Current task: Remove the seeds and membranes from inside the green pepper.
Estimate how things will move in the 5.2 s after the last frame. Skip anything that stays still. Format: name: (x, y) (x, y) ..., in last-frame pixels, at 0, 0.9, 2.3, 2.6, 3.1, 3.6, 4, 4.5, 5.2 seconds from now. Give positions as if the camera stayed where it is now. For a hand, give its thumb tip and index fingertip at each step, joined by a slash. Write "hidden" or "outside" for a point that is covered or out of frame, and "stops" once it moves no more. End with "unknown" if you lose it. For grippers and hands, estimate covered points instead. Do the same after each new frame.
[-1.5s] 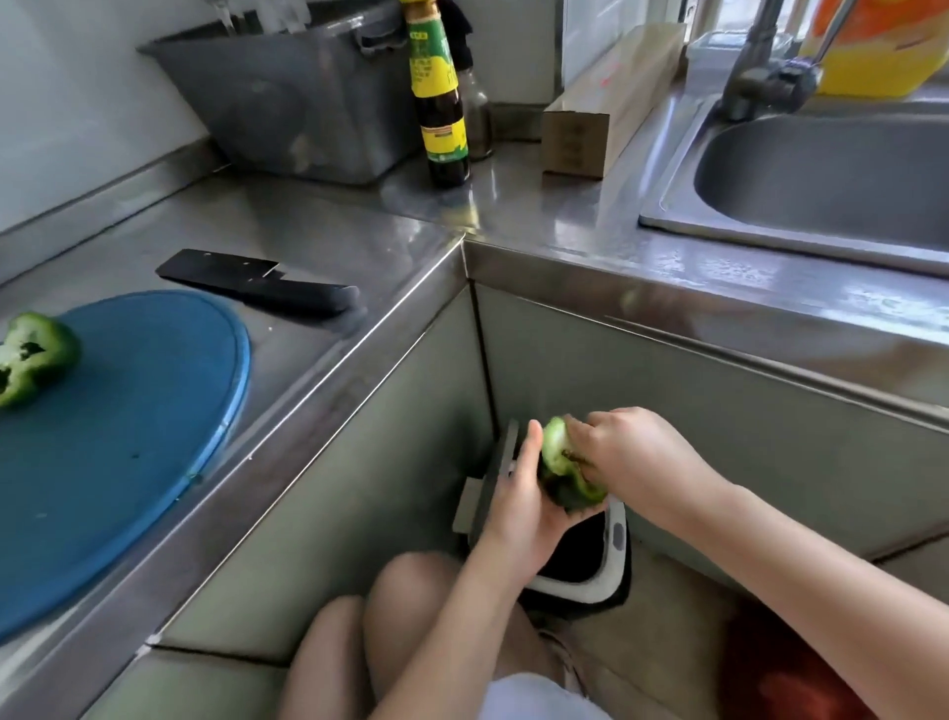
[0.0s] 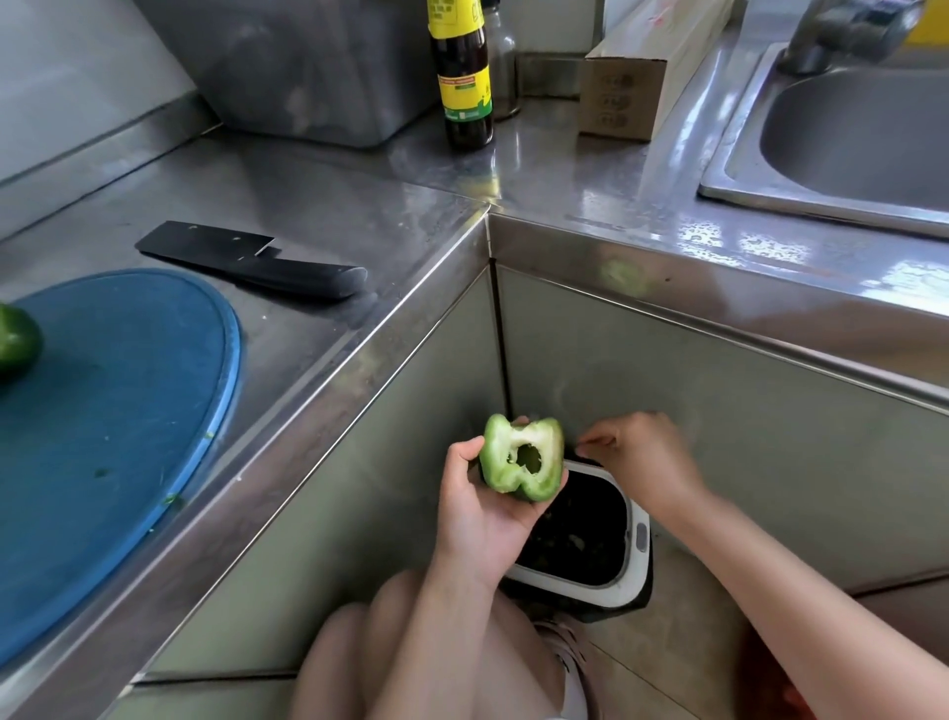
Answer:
green pepper half: (522, 457) (535, 470) (516, 460) (512, 452) (526, 458) (534, 473) (531, 466) (505, 449) (514, 463)
left hand: (498, 436)/(528, 422) (537, 445)/(536, 433) (520, 451)/(524, 414) (488, 417)/(503, 410) (511, 437)/(518, 413) (541, 455)/(542, 430) (531, 447)/(531, 422) (468, 420)/(497, 412) (481, 420)/(512, 428)
right hand: (579, 446)/(573, 444) (560, 449)/(560, 450) (567, 442)/(574, 469) (577, 464)/(577, 463) (549, 491)/(525, 448) (560, 488)/(541, 482) (555, 478)/(551, 486) (576, 460)/(552, 452) (571, 446)/(575, 442)

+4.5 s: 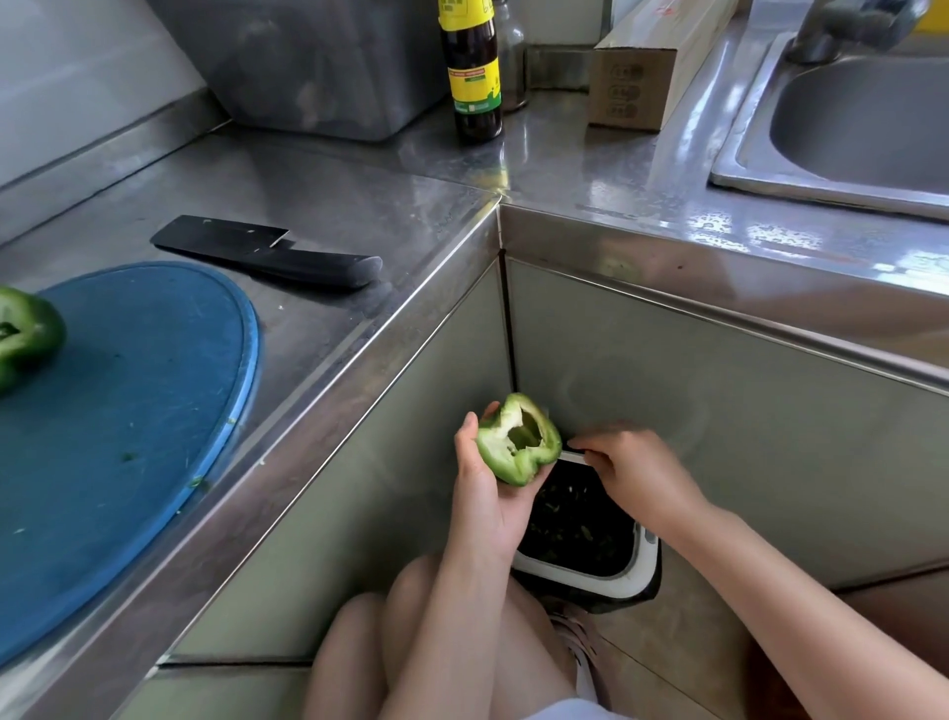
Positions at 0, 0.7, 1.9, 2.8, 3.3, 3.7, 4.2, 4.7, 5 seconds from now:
green pepper half: (517, 439) (527, 453) (543, 487) (565, 489) (525, 471) (540, 475) (539, 480) (532, 469) (524, 457)
left hand: (481, 411)/(509, 403) (494, 410)/(525, 418) (517, 437)/(564, 471) (550, 440)/(591, 471) (496, 427)/(557, 425) (513, 430)/(571, 448) (516, 425)/(569, 450) (510, 413)/(572, 439) (503, 410)/(571, 424)
right hand: (587, 450)/(564, 442) (583, 436)/(587, 432) (601, 527)/(586, 487) (583, 448)/(600, 467) (583, 440)/(577, 433) (542, 479)/(519, 416) (539, 475)/(537, 469) (539, 453)/(539, 454) (541, 442)/(531, 452)

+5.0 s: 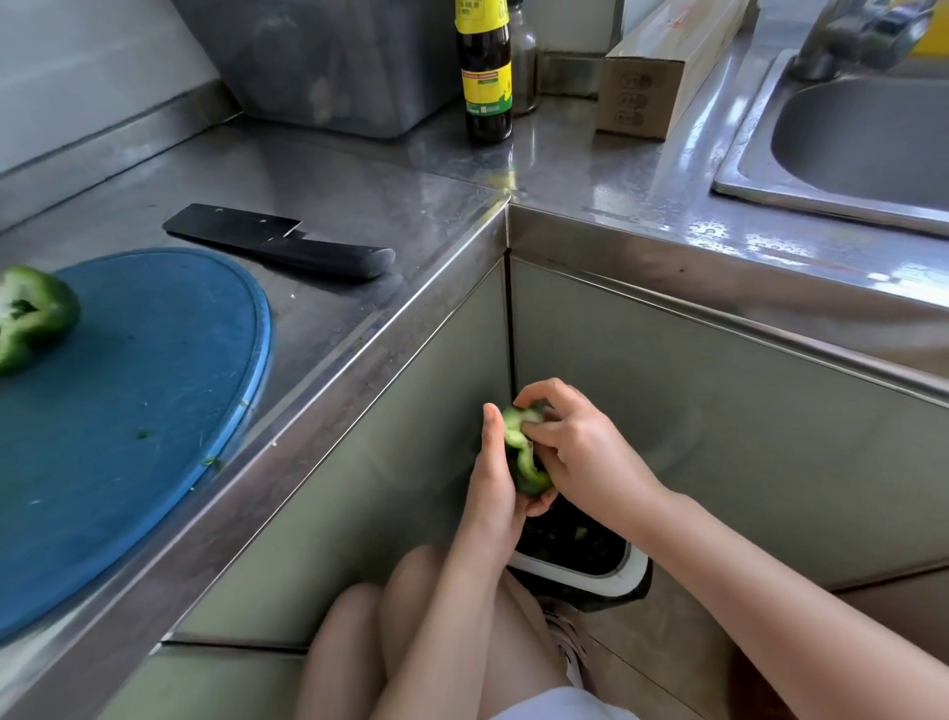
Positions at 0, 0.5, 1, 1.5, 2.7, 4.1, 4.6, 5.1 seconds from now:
green pepper half: (525, 450) (520, 440) (540, 445) (554, 450) (561, 457) (541, 467) (556, 470) (566, 478)
left hand: (506, 403)/(571, 419) (484, 404)/(541, 417) (504, 408)/(572, 419) (545, 425)/(566, 416) (554, 441)/(575, 419) (524, 441)/(552, 443) (540, 445)/(572, 441) (559, 452)/(578, 440)
right hand: (541, 437)/(531, 446) (552, 406)/(551, 400) (602, 404)/(587, 401) (548, 420)/(565, 406) (566, 430)/(574, 439) (584, 449)/(564, 441) (555, 462)/(577, 454) (562, 461)/(592, 462)

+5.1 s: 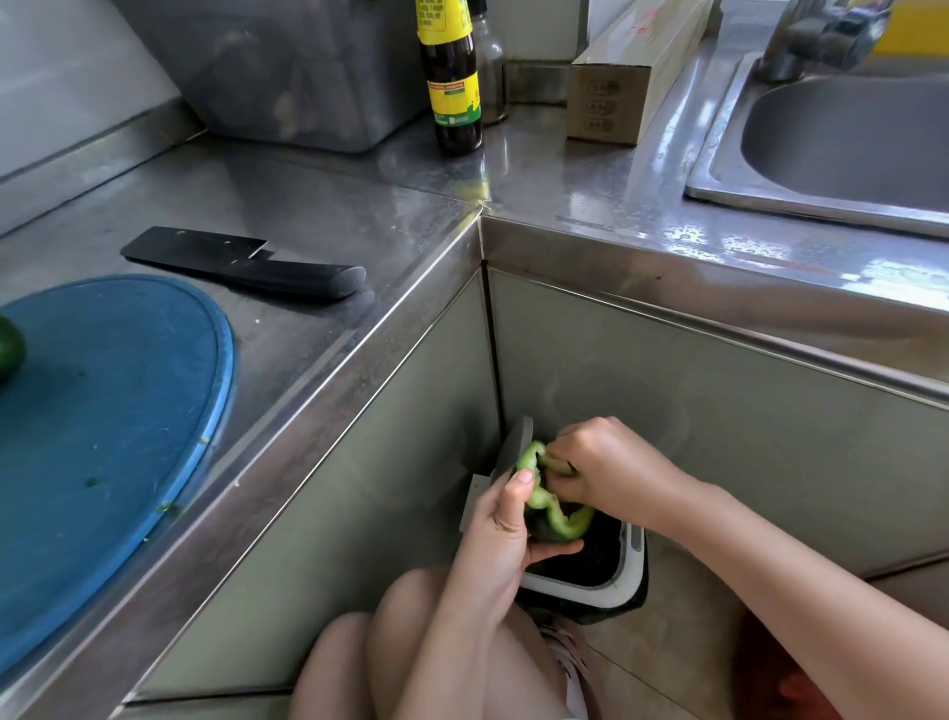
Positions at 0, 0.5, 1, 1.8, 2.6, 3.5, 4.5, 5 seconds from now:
green pepper half: (553, 496) (576, 506) (579, 502) (547, 477) (548, 474) (557, 515) (559, 521) (563, 515)
small green pepper scrap: hidden hidden (594, 468) (606, 426) hidden hidden hidden hidden
left hand: (543, 470)/(564, 454) (566, 480)/(587, 468) (560, 487)/(588, 479) (533, 468)/(542, 423) (532, 491)/(562, 431) (540, 512)/(571, 494) (547, 515)/(566, 507) (546, 500)/(574, 498)
right hand: (549, 476)/(580, 476) (592, 478)/(631, 471) (586, 470)/(589, 483) (588, 422)/(586, 427) (543, 473)/(535, 416) (555, 492)/(552, 470) (580, 460)/(559, 460) (588, 468)/(566, 467)

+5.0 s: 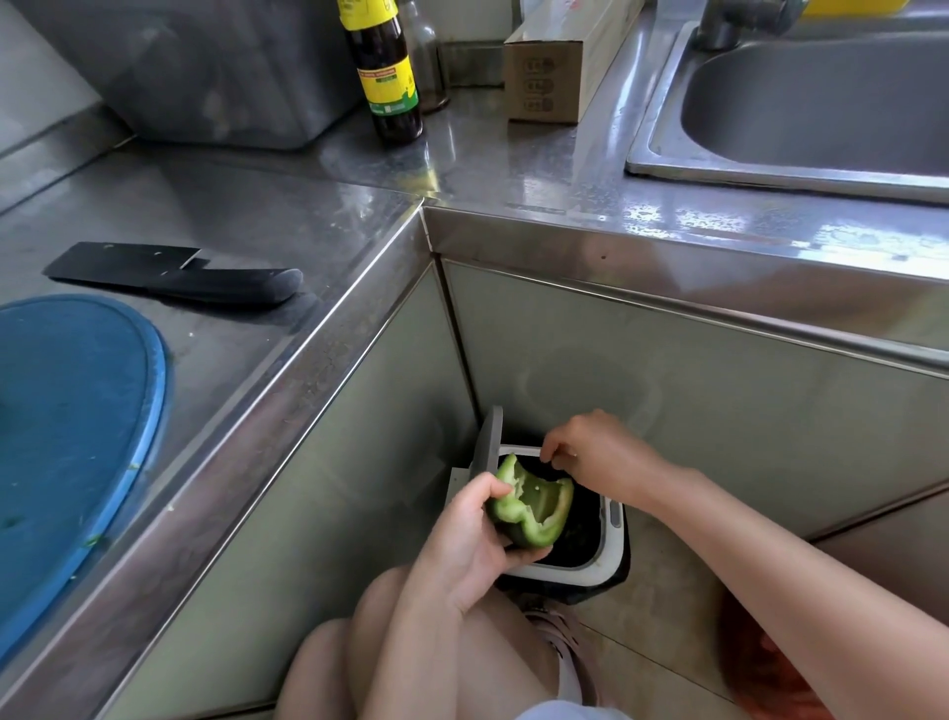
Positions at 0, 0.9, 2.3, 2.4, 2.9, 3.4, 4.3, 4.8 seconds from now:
green pepper half: (531, 502) (533, 500) (521, 498) (519, 494) (517, 483) (479, 461) (512, 472) (521, 482)
left hand: (513, 489)/(540, 484) (512, 487)/(532, 473) (496, 465)/(538, 454) (495, 462)/(538, 450) (482, 461)/(530, 446) (444, 438)/(496, 426) (479, 456)/(518, 439) (492, 458)/(529, 446)
right hand: (556, 453)/(536, 454) (553, 466)/(538, 464) (522, 509)/(508, 456) (516, 505)/(507, 453) (533, 468)/(523, 429) (542, 434)/(543, 441) (509, 468)/(512, 447) (505, 485)/(502, 478)

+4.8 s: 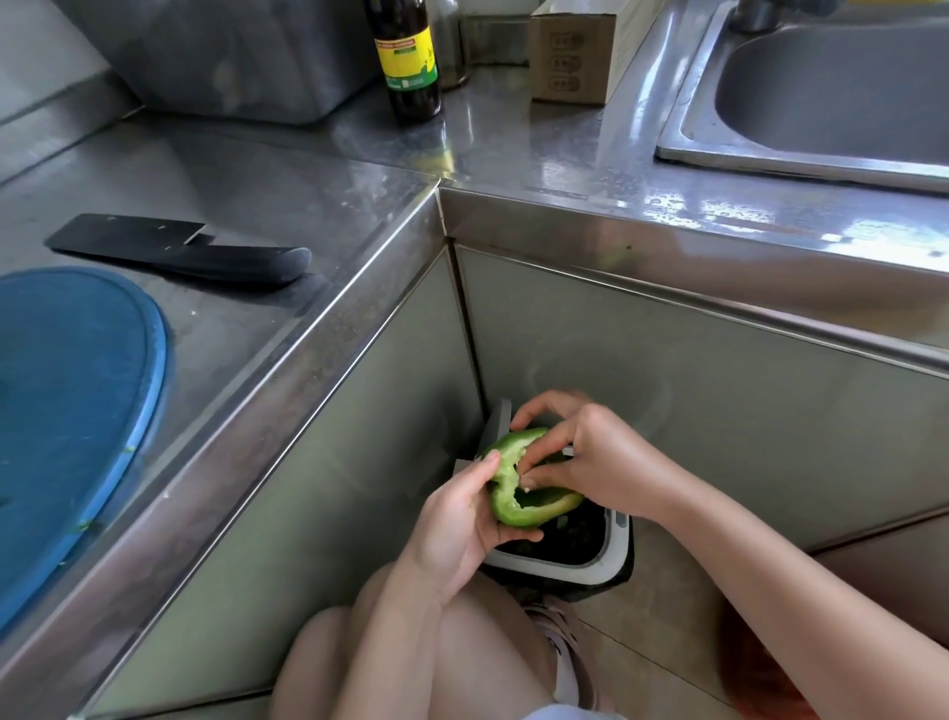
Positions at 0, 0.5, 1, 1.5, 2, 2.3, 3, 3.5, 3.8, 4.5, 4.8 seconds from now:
green pepper half: (531, 480) (510, 474) (498, 476) (512, 485) (513, 495) (511, 489) (501, 483) (518, 495) (525, 505) (506, 489) (506, 497)
left hand: (501, 453)/(540, 443) (480, 454)/(514, 448) (477, 455)/(517, 462) (488, 460)/(523, 470) (496, 459)/(529, 481) (493, 455)/(522, 480) (476, 456)/(515, 467) (491, 471)/(520, 485) (501, 473)/(530, 498) (484, 470)/(511, 482) (484, 470)/(515, 488)
right hand: (514, 482)/(511, 474) (555, 463)/(544, 464) (532, 468)/(532, 473) (521, 443)/(515, 425) (516, 455)/(496, 453) (512, 446)/(498, 446) (520, 439)/(508, 413) (508, 476)/(501, 462) (516, 476)/(519, 462) (564, 423)/(541, 427) (537, 460)/(513, 465)

